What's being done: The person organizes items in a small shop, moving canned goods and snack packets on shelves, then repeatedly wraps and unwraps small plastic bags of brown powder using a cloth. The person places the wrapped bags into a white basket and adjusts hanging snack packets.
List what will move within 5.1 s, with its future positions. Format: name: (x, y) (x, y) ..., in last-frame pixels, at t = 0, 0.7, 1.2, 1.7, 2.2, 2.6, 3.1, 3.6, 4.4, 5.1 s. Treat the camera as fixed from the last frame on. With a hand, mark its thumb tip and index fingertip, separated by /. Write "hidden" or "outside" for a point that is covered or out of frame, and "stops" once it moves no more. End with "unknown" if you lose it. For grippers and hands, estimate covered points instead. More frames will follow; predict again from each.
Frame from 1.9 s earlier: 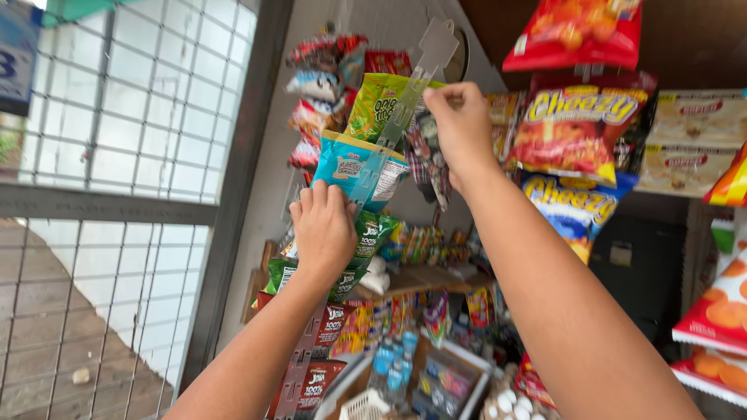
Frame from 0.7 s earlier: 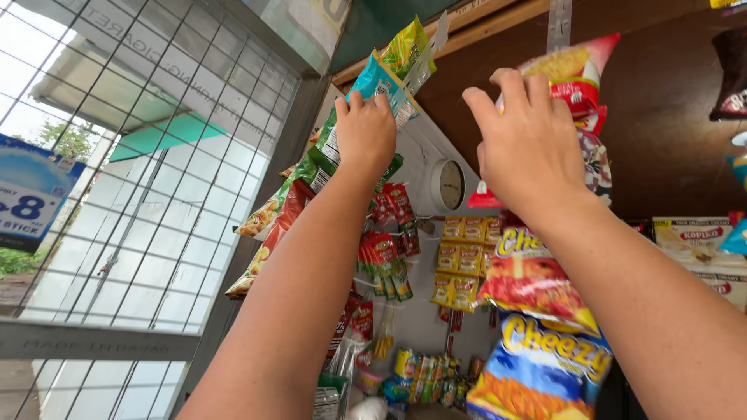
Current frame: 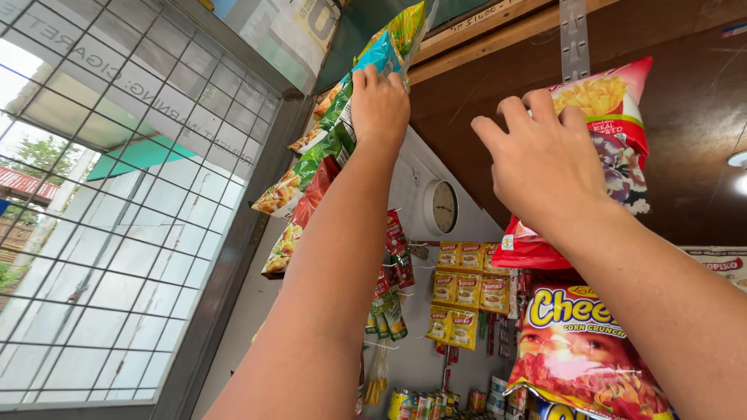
clip strip of assorted snack packets: (317, 175) (316, 182) (314, 184) (311, 184) (326, 188) (388, 212) (419, 251) (395, 313) (395, 313) hidden
dark floral and plaid cloth: (619, 173) (622, 172) (628, 176) (633, 178) (636, 179) (622, 208) (609, 287) outside outside outside
left hand: (396, 93)/(388, 92) (398, 103)/(390, 98) (397, 105)/(389, 100) (397, 103)/(390, 98) (416, 113)/(406, 105) (443, 159)/(438, 136) (480, 253)/(487, 209) (457, 379)/(459, 338) outside outside
right hand: (505, 161)/(483, 125) (508, 160)/(485, 123) (513, 162)/(489, 127) (518, 166)/(494, 130) (519, 167)/(497, 132) (508, 186)/(490, 159) (489, 259)/(486, 239) (480, 376)/(467, 339) outside outside

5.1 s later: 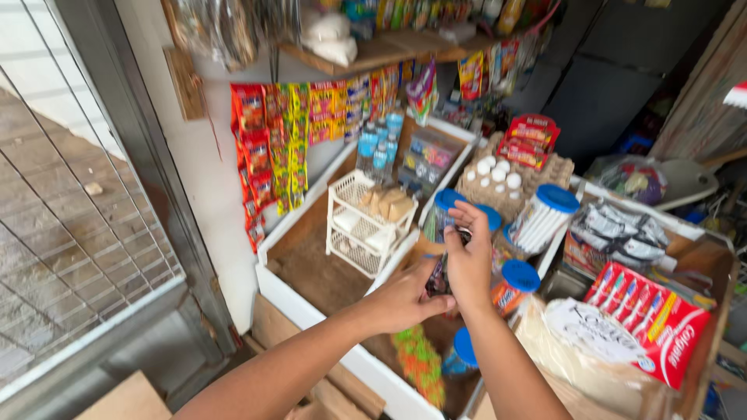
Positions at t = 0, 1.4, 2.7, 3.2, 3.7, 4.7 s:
dark floral and plaid cloth: (441, 274) (356, 310) (405, 275) (407, 261) (406, 234) (320, 203)
left hand: (452, 305)/(443, 268) (346, 305)/(344, 301) (396, 248)/(397, 256) (394, 233)/(397, 242) (376, 219)/(372, 220) (306, 191)/(317, 191)
right hand: (448, 226)/(456, 203) (366, 301)/(368, 287) (425, 265)/(422, 255) (418, 257)/(409, 252) (413, 228)/(404, 228) (363, 205)/(371, 193)

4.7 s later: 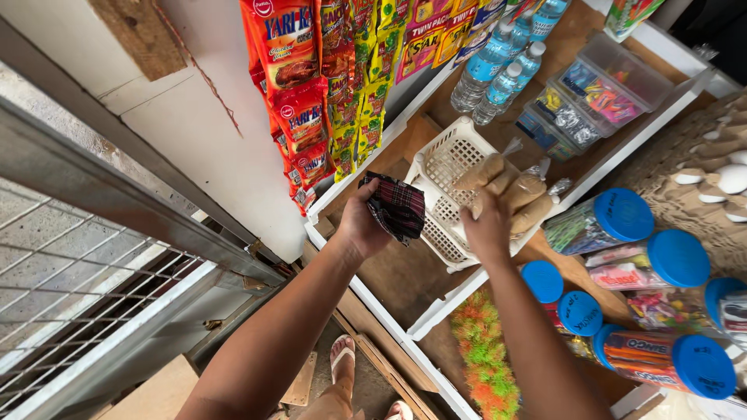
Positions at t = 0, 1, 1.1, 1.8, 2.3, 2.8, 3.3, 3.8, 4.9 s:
dark floral and plaid cloth: (397, 207) (365, 205) (370, 207) (397, 211) (393, 221) (431, 249) (429, 230) (388, 193) (420, 201)
small plastic bag of brown powder: (479, 174) (464, 161) (465, 158) (412, 263) (406, 290) (455, 285) (438, 287) stops
left hand: (376, 181)/(396, 183) (344, 179)/(363, 182) (350, 179)/(370, 183) (405, 217)/(414, 219) (399, 209)/(406, 222) (422, 233)/(433, 233) (441, 223)/(442, 226) (353, 165)/(388, 167) (410, 169)/(415, 172)
right hand: (462, 207)/(480, 186) (460, 180)/(466, 147) (460, 177)/(466, 143) (406, 287)/(417, 235) (406, 301)/(423, 264) (449, 298)/(478, 266) (420, 306)/(451, 253) (427, 305)/(469, 255) (449, 292)/(457, 249)

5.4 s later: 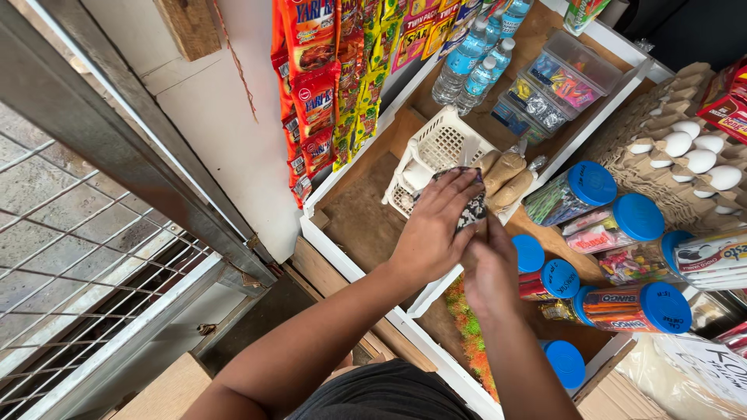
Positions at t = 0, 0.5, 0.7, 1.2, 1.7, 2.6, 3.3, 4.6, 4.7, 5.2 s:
dark floral and plaid cloth: (465, 201) (478, 220) (477, 182) (462, 182) (478, 208) (450, 177) (431, 222) (422, 213) (416, 221) (427, 221)
small plastic bag of brown powder: (479, 231) (492, 177) (477, 214) (465, 217) (473, 177) (465, 218) (492, 196) (428, 182) (434, 189) (461, 242)
left hand: (475, 225)/(477, 190) (481, 262)/(499, 226) (480, 206)/(492, 178) (456, 203)/(469, 169) (472, 251)/(499, 221) (451, 180)/(462, 172) (428, 232)/(438, 207) (412, 179)/(425, 180) (422, 192)/(431, 186) (450, 199)/(436, 218)
right hand: (466, 235)/(471, 199) (521, 184)/(502, 182) (503, 191)/(486, 183) (473, 210)/(460, 193) (497, 193)/(475, 181) (494, 199)/(467, 183) (525, 185)/(498, 172) (415, 270)/(411, 263) (453, 240)/(453, 228) (477, 245)/(468, 223)

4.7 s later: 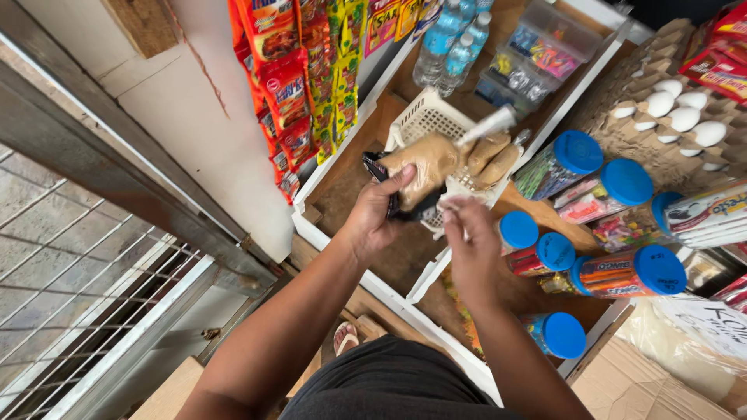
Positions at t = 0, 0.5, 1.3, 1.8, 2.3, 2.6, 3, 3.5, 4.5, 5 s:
dark floral and plaid cloth: (406, 201) (418, 199) (381, 143) (453, 202) (411, 145) (404, 183) (421, 146) (422, 197) (395, 179) (463, 185)
small plastic bag of brown powder: (421, 166) (454, 217) (462, 185) (457, 194) (436, 198) (454, 191) (454, 177) (448, 171) (435, 205) (407, 180)
left hand: (408, 170)/(419, 163) (437, 174)/(429, 195) (375, 135)/(385, 136) (469, 209)/(471, 179) (409, 138)/(416, 153) (407, 161)/(404, 196) (442, 143)/(430, 110) (425, 221)/(458, 193) (422, 191)/(413, 185) (477, 211)/(475, 158)
right hand: (445, 215)/(445, 203) (469, 218)/(460, 197) (502, 188)/(481, 171) (488, 193)/(456, 174) (497, 200)/(453, 172) (523, 199)/(476, 170) (513, 169)/(466, 148) (498, 170)/(453, 155) (480, 170)/(442, 169) (478, 169)/(448, 151)

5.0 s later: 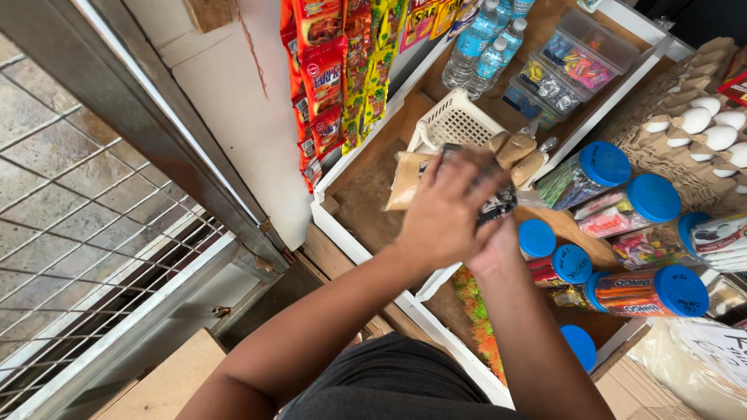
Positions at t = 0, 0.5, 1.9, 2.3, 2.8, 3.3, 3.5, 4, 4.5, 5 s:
dark floral and plaid cloth: (484, 189) (429, 165) (418, 214) (428, 216) (417, 213) (427, 230) (398, 194) (490, 212) (453, 183) (439, 233)
small plastic bag of brown powder: (426, 181) (462, 183) (452, 188) (444, 176) (430, 176) (457, 198) (475, 196) (477, 200) (465, 233) (479, 200)
left hand: (496, 216)/(500, 163) (431, 171)/(430, 141) (430, 181)/(444, 180) (413, 175)/(435, 175) (405, 170)/(425, 171) (413, 182)/(434, 190) (379, 166)/(404, 168) (511, 251)/(524, 192) (457, 186)/(445, 215) (443, 173)/(467, 189)
right hand: (498, 176)/(470, 156) (529, 177)/(488, 153) (452, 201)/(486, 159) (423, 216)/(465, 176) (455, 207)/(471, 204) (483, 182)/(472, 167) (506, 189)/(496, 168) (534, 191)/(494, 170) (502, 193)/(478, 188) (498, 189)/(514, 174)

